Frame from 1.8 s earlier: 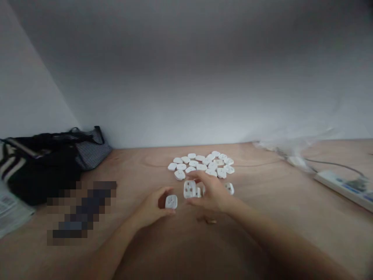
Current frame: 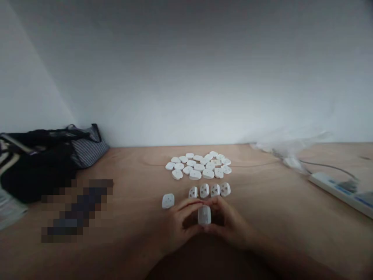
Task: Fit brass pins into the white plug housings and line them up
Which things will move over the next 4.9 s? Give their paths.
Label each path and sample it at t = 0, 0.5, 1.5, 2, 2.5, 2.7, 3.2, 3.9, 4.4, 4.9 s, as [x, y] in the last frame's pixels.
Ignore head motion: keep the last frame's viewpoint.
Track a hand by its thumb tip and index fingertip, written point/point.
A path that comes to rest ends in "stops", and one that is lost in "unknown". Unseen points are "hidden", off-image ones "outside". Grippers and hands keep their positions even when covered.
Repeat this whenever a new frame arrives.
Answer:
white plug housing: [204, 215] [182, 198] stops
white plug housing: [194, 193] [194, 193] [202, 213] [210, 208] [205, 197] [195, 194] stops
white plug housing: [205, 191] [205, 191] [205, 191] [205, 191] [205, 191] [205, 191] [205, 191] [219, 216] [210, 215] [206, 215]
left hand: [204, 227]/[206, 205] [182, 209]/[185, 191] [181, 211]/[192, 210] [194, 220]/[200, 212] [189, 218]/[196, 218] [184, 210]/[188, 206] unknown
right hand: [206, 230]/[205, 210] [196, 209]/[195, 190] [202, 228]/[196, 199] [210, 222]/[208, 200] [205, 208]/[204, 192] [196, 202]/[196, 189] [213, 193]/[205, 188] [222, 229]/[217, 209] [217, 227]/[206, 209] [208, 229]/[199, 199]

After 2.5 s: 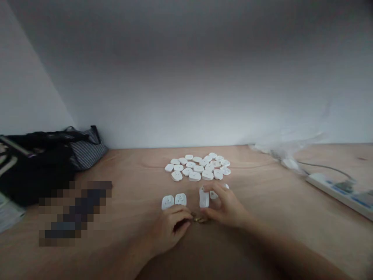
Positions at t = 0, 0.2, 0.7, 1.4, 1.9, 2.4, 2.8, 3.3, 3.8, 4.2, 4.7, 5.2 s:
white plug housing: [204, 198] [194, 196] stops
white plug housing: [203, 192] [203, 192] [203, 192] [218, 217] [210, 217] [205, 216] [215, 195] [206, 195] stops
white plug housing: [214, 194] [214, 194] [214, 194] [214, 194] [214, 194] [214, 194] [214, 193] [214, 192] [221, 202] [216, 212] [221, 191] [217, 192]
left hand: [188, 220]/[196, 219] [183, 212]/[187, 208] unknown
right hand: [205, 209]/[203, 194] [196, 204]/[195, 191] [213, 195]/[204, 190] [221, 231]/[216, 211] [216, 229]/[206, 210] [207, 231]/[199, 201] [213, 203]/[210, 189] [210, 203]/[206, 182] [225, 210]/[212, 191] [224, 225]/[209, 203] [223, 199]/[219, 186] [224, 199]/[221, 185]

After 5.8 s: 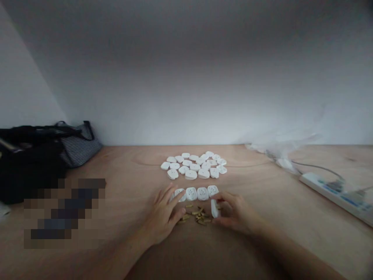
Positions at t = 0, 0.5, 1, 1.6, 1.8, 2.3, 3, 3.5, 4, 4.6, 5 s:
white plug housing: [164, 198] [164, 198] [164, 198] [164, 198] [164, 198] [167, 198] [199, 218] [202, 214] stops
white plug housing: [214, 208] [228, 190] [224, 191] stops
left hand: [183, 209]/[185, 192] [185, 212]/[188, 198] [196, 250]/[206, 216] [195, 259]/[204, 218] [187, 224]/[192, 206] [168, 202]/[169, 191] [199, 227]/[195, 205] [182, 211]/[186, 210] [187, 208]/[189, 212] [194, 213]/[196, 215] [197, 214]/[198, 215]
right hand: [217, 220]/[211, 201] [228, 196]/[229, 184] [227, 197]/[226, 187] unknown

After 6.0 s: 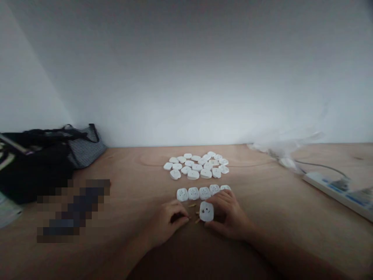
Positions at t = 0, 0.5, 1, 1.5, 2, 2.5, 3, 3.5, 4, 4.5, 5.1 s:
white plug housing: [206, 212] [203, 214] [202, 217] [202, 217] [202, 215] [204, 214] [203, 217] [202, 219] [201, 221] [201, 218] [198, 214]
brass pin: hidden [194, 206] [197, 215] [198, 216] [182, 237] [187, 230] [192, 222] [197, 215] [198, 214] hidden hidden
left hand: [187, 218]/[189, 220] [192, 210]/[196, 212] [196, 212]/[203, 215] [197, 214]/[206, 211] [191, 213]/[193, 211] [186, 237]/[186, 237] [190, 212]/[197, 210] [200, 218]/[197, 216] [204, 218]/[199, 218] [204, 241]/[203, 206] [199, 228]/[198, 205]
right hand: [208, 226]/[205, 205] [206, 228]/[200, 205] [204, 233]/[198, 208] [204, 233]/[199, 207] [205, 230]/[200, 207] [207, 229]/[202, 206] [207, 233]/[201, 211] [204, 237]/[200, 211] [202, 239]/[199, 212] [202, 236]/[203, 211] [216, 216]/[216, 216]

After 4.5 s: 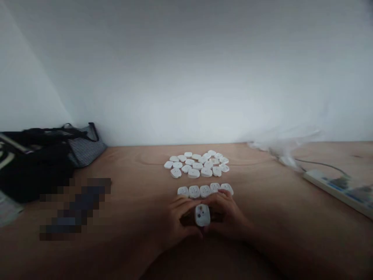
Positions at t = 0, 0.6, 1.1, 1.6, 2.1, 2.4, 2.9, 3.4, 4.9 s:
white plug housing: [202, 215] [198, 212] [198, 214] [198, 213] [199, 212] [201, 215] [174, 194] [170, 194] [171, 192]
white plug housing: [183, 192] [183, 192] [183, 192] [183, 192] [183, 192] [183, 192] [183, 192] [183, 192] [205, 217]
brass pin: hidden hidden [208, 206] [202, 212] hidden hidden hidden hidden hidden
left hand: [205, 238]/[203, 204] [200, 226]/[199, 203] [202, 229]/[199, 205] [203, 227]/[198, 205] [204, 228]/[200, 205] [203, 230]/[202, 202] [177, 204]/[178, 188] [174, 206]/[173, 182] [171, 202]/[177, 184]
right hand: [203, 234]/[204, 209] [217, 214]/[217, 213] [212, 204]/[209, 205] [205, 215]/[204, 215] [204, 234]/[202, 196] [202, 231]/[197, 205] [206, 218]/[203, 205] [207, 218]/[204, 207] [209, 233]/[203, 211]

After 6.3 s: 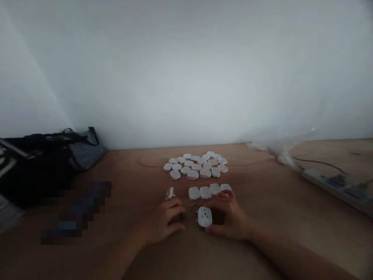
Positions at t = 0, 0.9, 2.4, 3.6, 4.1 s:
brass pin: hidden hidden [193, 206] [202, 210] [196, 208]
left hand: [183, 224]/[186, 217] [194, 217]/[197, 220] [189, 210]/[190, 213] [201, 225]/[200, 205] [197, 226]/[199, 204]

